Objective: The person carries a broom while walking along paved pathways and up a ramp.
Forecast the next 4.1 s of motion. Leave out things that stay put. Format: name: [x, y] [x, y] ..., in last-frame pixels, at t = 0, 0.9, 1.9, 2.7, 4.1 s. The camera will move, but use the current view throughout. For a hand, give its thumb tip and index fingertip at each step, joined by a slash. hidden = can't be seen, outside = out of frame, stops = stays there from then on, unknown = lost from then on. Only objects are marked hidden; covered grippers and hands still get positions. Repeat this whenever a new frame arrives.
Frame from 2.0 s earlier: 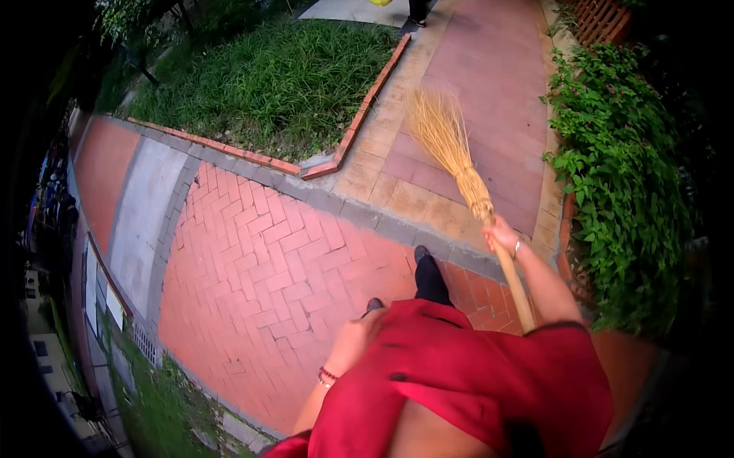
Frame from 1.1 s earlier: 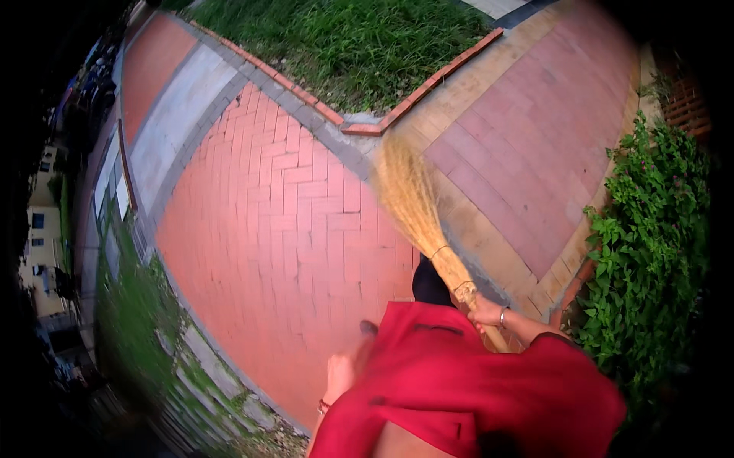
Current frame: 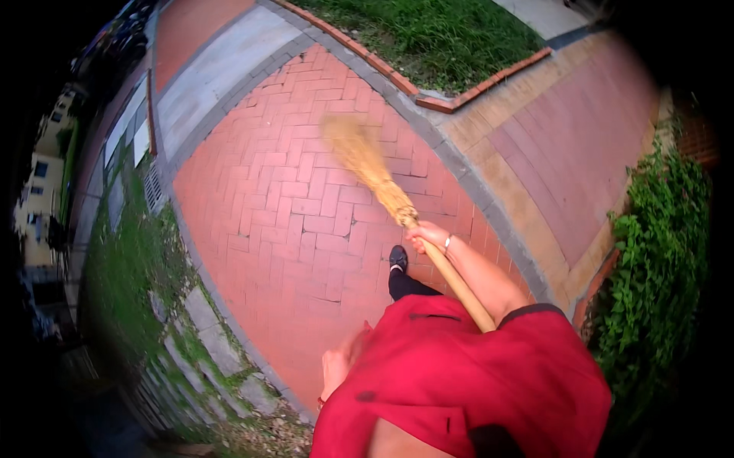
straw broom with long wooden handle: [408, 220] [365, 325] [249, 204] [141, 180] [125, 102]
left hand: [362, 344]/[362, 336] [264, 366]/[265, 357] [169, 301]/[171, 294] [100, 218]/[102, 217] [62, 110]/[61, 113]
right hand: [409, 241]/[415, 238] [364, 339]/[372, 341] [252, 214]/[257, 217] [144, 183]/[146, 185] [124, 107]/[124, 109]

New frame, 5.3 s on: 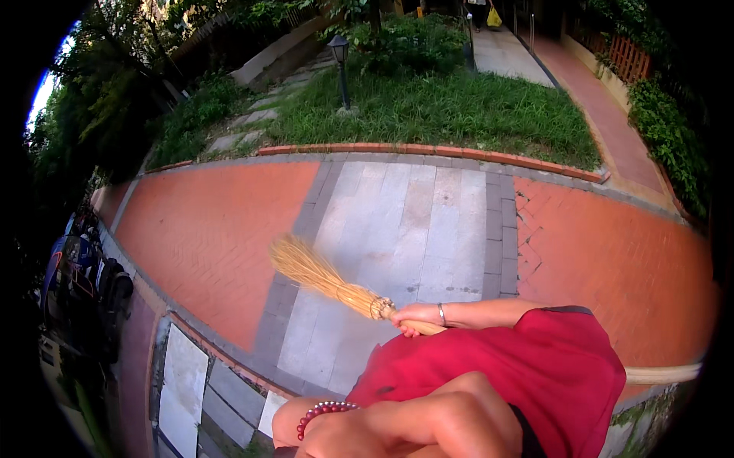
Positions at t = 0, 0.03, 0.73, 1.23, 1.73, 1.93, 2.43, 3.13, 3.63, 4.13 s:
straw broom with long wooden handle: [383, 309] [376, 310] [264, 243] [222, 228] [194, 215] [180, 210] [168, 213] [168, 201] [180, 193] [179, 196]
left hand: outside outside [162, 152]/[175, 140] [127, 166]/[133, 159] [126, 160]/[124, 159] [127, 153]/[124, 152] [118, 162]/[118, 161] [120, 171]/[121, 174] unknown
right hand: [394, 322]/[402, 325] [387, 322]/[395, 325] [268, 252]/[273, 254] [225, 234]/[230, 236] [195, 219]/[198, 221] [181, 213]/[184, 214] [169, 216]/[172, 217] [167, 206]/[169, 206] [178, 198]/[180, 201] [177, 201]/[179, 203]

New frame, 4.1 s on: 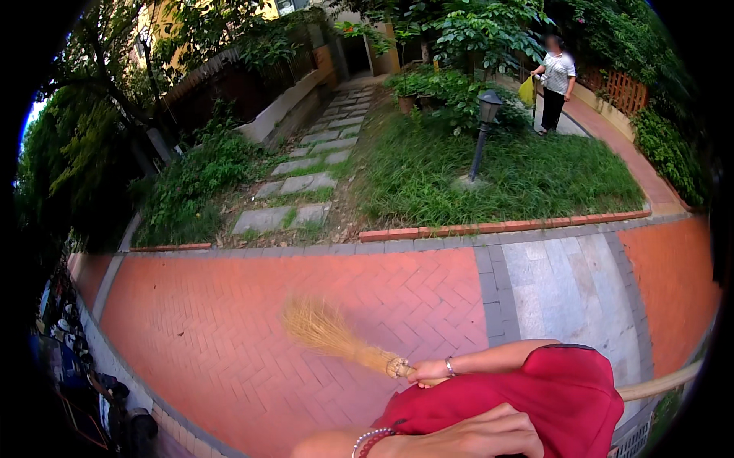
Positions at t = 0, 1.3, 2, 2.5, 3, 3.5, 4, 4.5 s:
straw broom with long wooden handle: [399, 368] [409, 373] [416, 370] stops
right hand: [407, 380]/[416, 383] [410, 387]/[421, 388] [414, 383]/[430, 384] [417, 383]/[431, 385] [417, 385]/[429, 387] stops

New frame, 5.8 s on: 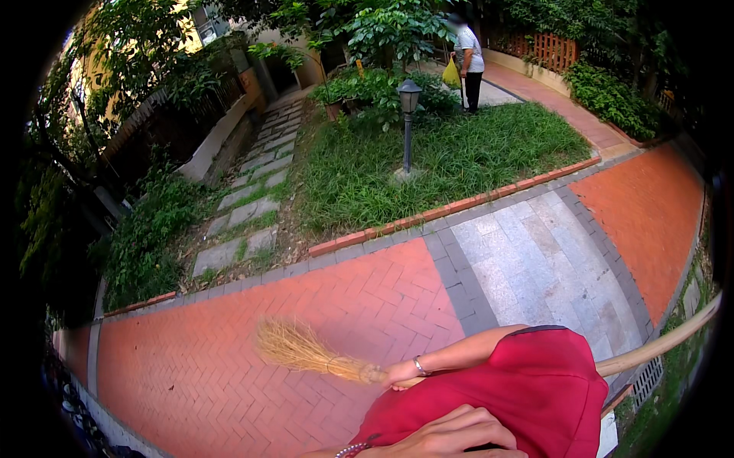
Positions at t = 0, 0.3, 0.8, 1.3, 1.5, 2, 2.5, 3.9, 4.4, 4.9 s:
straw broom with long wooden handle: [375, 374] [375, 374] [374, 379] [365, 388] [360, 399] [334, 413] [287, 374] [202, 307] [182, 284] [184, 286]
right hand: [382, 389]/[388, 389] [382, 390]/[386, 387] [381, 393]/[389, 393] [375, 401]/[383, 401] [369, 411]/[377, 410] [345, 424]/[352, 422] [296, 384]/[303, 382] [207, 311]/[211, 310] [188, 285]/[190, 285] [189, 288]/[191, 287]

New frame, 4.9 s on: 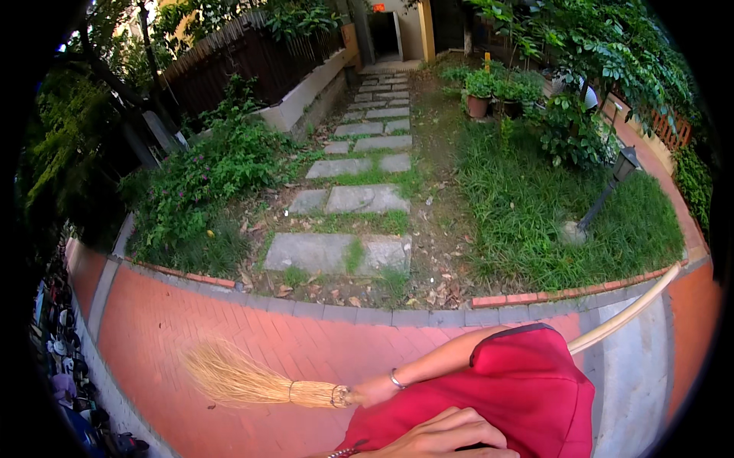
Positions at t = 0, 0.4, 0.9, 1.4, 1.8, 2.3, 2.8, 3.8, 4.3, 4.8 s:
straw broom with long wooden handle: [342, 396] [328, 381] [323, 372] [317, 382] [318, 391] [322, 390] [328, 390] stops
right hand: [363, 408]/[357, 399] [349, 393]/[342, 388] [337, 387]/[337, 381] [333, 396]/[332, 391] [338, 403]/[320, 396] [339, 405]/[320, 395] [344, 403]/[324, 392] [343, 403]/[335, 394] [349, 404]/[342, 398] [343, 402]/[338, 395]

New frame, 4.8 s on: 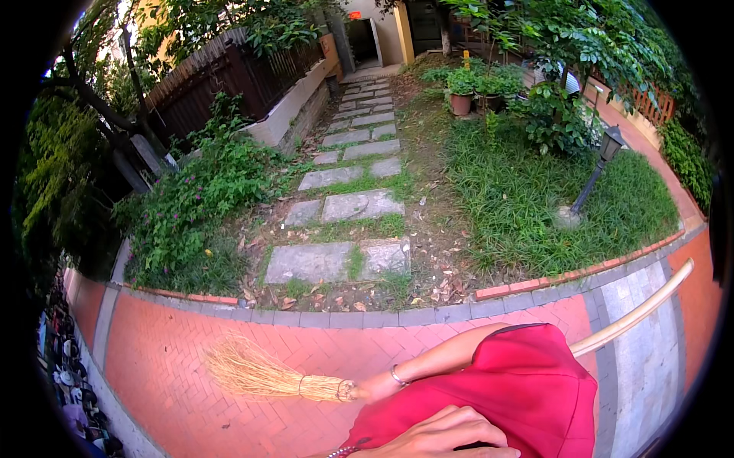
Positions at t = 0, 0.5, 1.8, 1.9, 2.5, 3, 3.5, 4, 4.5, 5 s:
straw broom with long wooden handle: [346, 390] [345, 394] [354, 389] [354, 388] [352, 388] [307, 378] [280, 371] [305, 353] [345, 304] [262, 239]
left hand: outside/[519, 453] outside/[508, 457] outside/[550, 424] outside/[550, 422] [488, 408]/[508, 372] [305, 393]/[317, 370] [242, 349]/[246, 333] [257, 307]/[260, 302] [271, 293]/[276, 287] [269, 251]/[249, 214]
right hand: [361, 403]/[356, 397] [363, 407]/[354, 399] [372, 397]/[353, 392] [374, 397]/[355, 392] [371, 398]/[365, 391] [322, 384]/[324, 376] [293, 376]/[299, 371] [304, 359]/[305, 357] [320, 327]/[321, 325] [238, 341]/[239, 340]

